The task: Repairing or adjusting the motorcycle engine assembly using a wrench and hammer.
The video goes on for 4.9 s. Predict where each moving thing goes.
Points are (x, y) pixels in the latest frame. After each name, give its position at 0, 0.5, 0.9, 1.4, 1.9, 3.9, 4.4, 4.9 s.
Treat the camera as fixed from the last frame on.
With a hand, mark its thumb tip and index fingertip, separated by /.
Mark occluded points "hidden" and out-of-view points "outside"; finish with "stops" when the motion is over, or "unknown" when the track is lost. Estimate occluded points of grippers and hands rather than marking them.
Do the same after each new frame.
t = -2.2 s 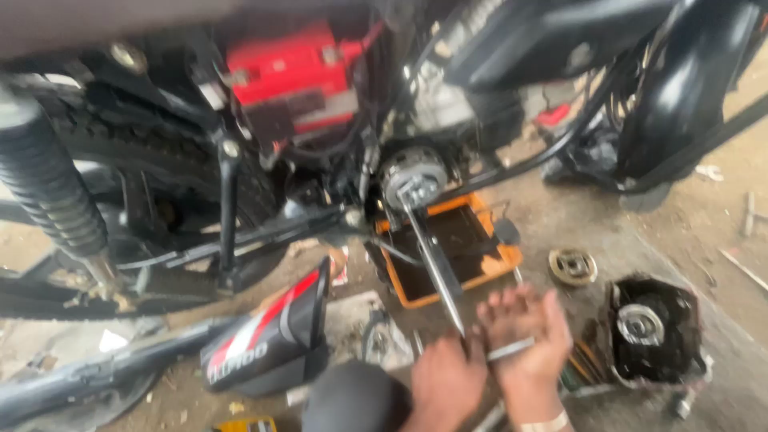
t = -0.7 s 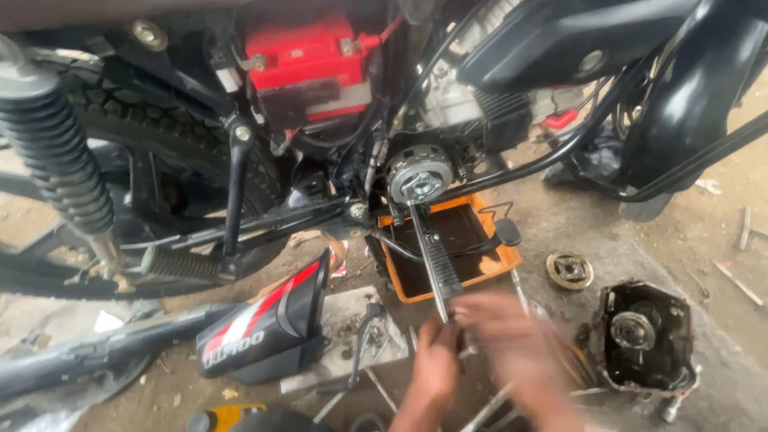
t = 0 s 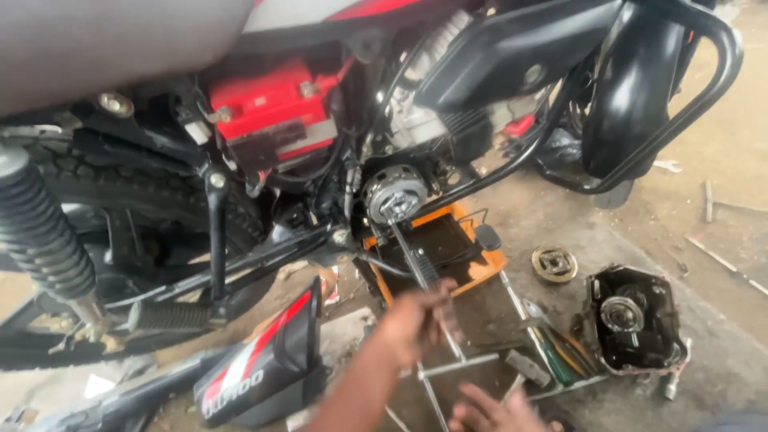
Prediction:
steel T-handle socket wrench: (433, 304) (431, 309) (438, 308) (441, 309) (434, 301) (458, 290) stops
left hand: (441, 291)/(455, 286) (428, 270)/(430, 266) (435, 272)/(431, 273) (432, 267)/(430, 267) (426, 255)/(429, 255) (421, 213)/(432, 229) (413, 211)/(429, 224) (409, 211)/(425, 223)
right hand: (505, 416)/(474, 388) (506, 392)/(450, 367) (449, 408)/(464, 364) (511, 426)/(520, 388) (461, 421)/(479, 356) (527, 414)/(524, 383) (521, 398)/(518, 374) (506, 410)/(507, 368)

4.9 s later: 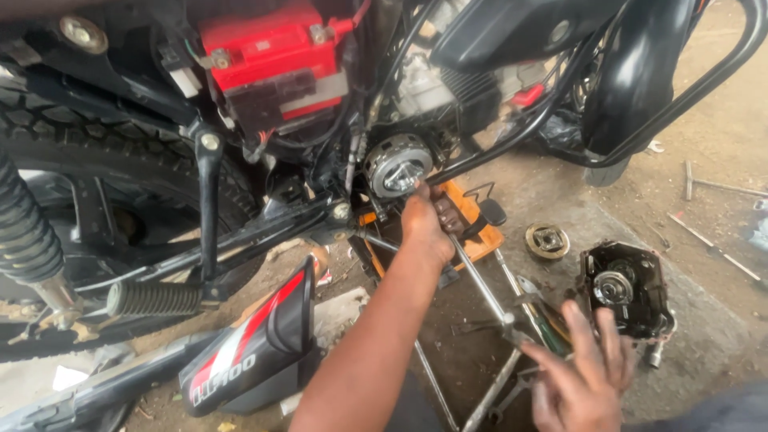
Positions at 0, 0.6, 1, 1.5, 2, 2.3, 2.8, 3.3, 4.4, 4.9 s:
steel T-handle socket wrench: (470, 266) (466, 273) (467, 266) (463, 266) (457, 275) (457, 274) (460, 274) (465, 273) (477, 266) (487, 272)
left hand: (419, 182)/(437, 194) (413, 182)/(430, 192) (414, 177)/(432, 187) (412, 181)/(429, 189) (410, 205)/(428, 214) (413, 205)/(428, 212) (404, 199)/(424, 208) (410, 194)/(430, 203) (418, 184)/(437, 186) (416, 186)/(433, 184)
right hand: (519, 381)/(518, 340) (484, 391)/(505, 333) (516, 385)/(503, 348) (544, 393)/(527, 383) (537, 365)/(498, 352) (575, 347)/(506, 333) (491, 396)/(488, 336) (538, 370)/(521, 333) (550, 375)/(548, 348) (550, 381)/(541, 372)

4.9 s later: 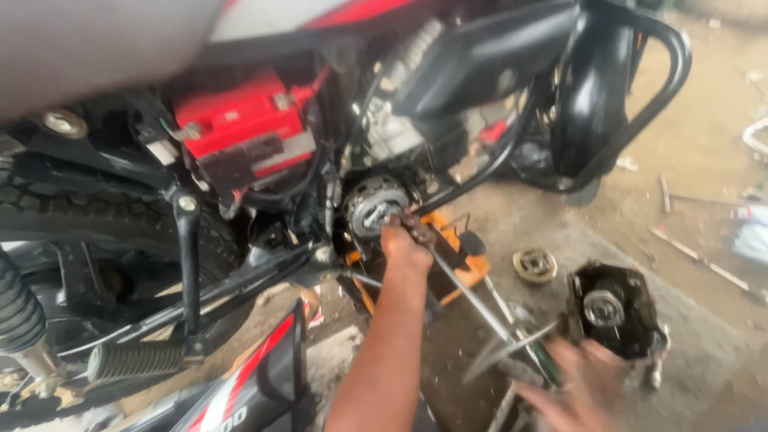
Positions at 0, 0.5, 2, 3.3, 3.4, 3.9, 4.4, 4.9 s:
steel T-handle socket wrench: (462, 288) (446, 299) (430, 305) (445, 306) (466, 318) (486, 418) (509, 407) (485, 315)
left hand: (393, 212)/(408, 209) (382, 222)/(395, 222) (412, 259)/(420, 267) (411, 243)/(434, 258) (411, 238)/(423, 252) (368, 223)/(374, 226) (369, 228)/(377, 236) (404, 235)/(409, 229)
right hand: (527, 388)/(517, 379) (512, 405)/(523, 373) (501, 403)/(519, 374) (505, 363)/(488, 359) (537, 380)/(522, 377) outside outside (560, 361)/(546, 358)

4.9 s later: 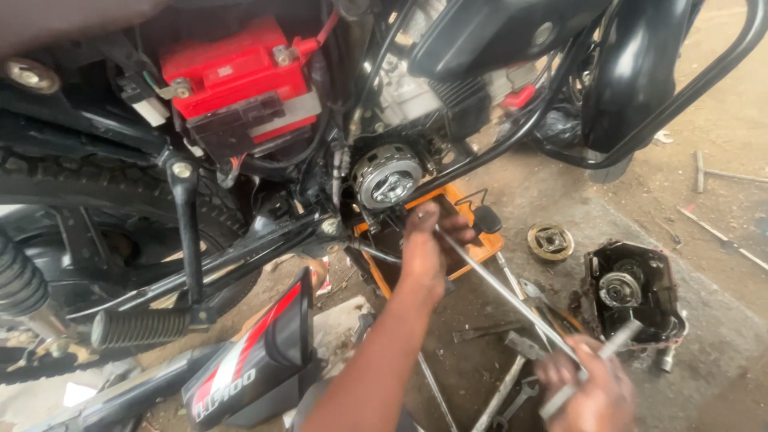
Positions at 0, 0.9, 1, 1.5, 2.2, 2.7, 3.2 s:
steel T-handle socket wrench: (510, 298) (461, 253) (477, 270) (466, 277) (474, 277) (481, 276) (481, 281)
left hand: (428, 209)/(434, 204) (482, 254)/(491, 257) (478, 249)/(488, 251) (460, 231)/(469, 236) (428, 204)/(431, 203) (419, 192)/(428, 189) (413, 188)/(423, 190)
right hand: (587, 349)/(571, 345) (529, 356)/(533, 325) (548, 373)/(562, 336) (516, 389)/(511, 359) (535, 400)/(526, 384) (575, 385)/(586, 358) (561, 418)/(570, 421)

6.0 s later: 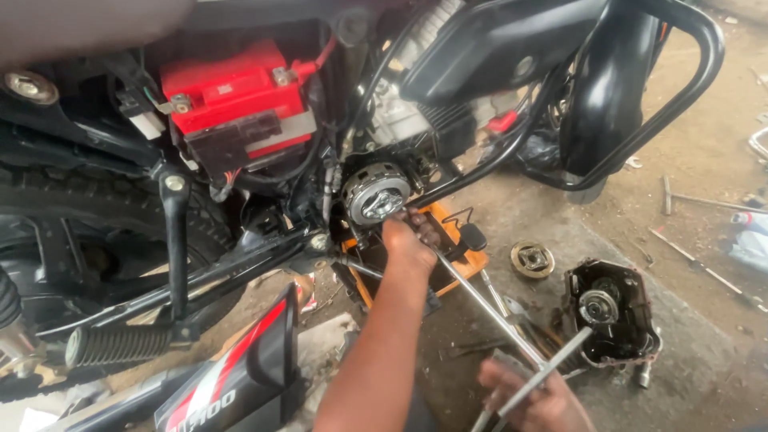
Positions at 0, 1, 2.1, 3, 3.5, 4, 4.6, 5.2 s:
steel T-handle socket wrench: (476, 298) (425, 312) (418, 302) (420, 314) (419, 319) (424, 320) (417, 321) (405, 301)
left hand: (404, 214)/(411, 213) (365, 230)/(376, 231) (414, 256)/(406, 274) (378, 237)/(382, 254) (364, 229)/(373, 241) (363, 225)/(366, 226) (363, 231)/(370, 227) (355, 224)/(365, 223)

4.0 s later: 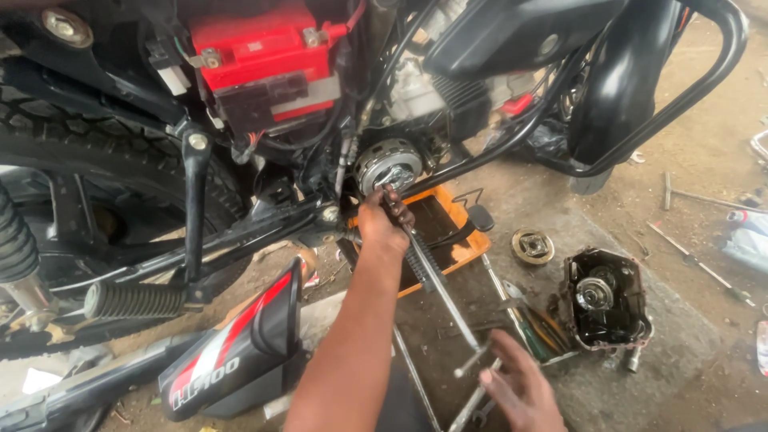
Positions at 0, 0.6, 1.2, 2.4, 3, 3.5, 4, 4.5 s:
steel T-handle socket wrench: (438, 282) (431, 282) (421, 262) (441, 161) (421, 162) (417, 160) (440, 148) (471, 176)
left hand: (382, 188)/(386, 189) (381, 194)/(389, 190) (374, 187)/(385, 186) (379, 172)/(387, 182) (376, 172)/(397, 183) (382, 171)/(393, 180) (393, 172)/(395, 186) (373, 186)/(387, 182)
right hand: (491, 371)/(500, 339) (448, 301)/(436, 298) (427, 293)/(429, 293) (443, 175)/(449, 170) (436, 163)/(430, 139) (425, 152)/(431, 142) (452, 152)/(455, 138) (472, 180)/(469, 167)

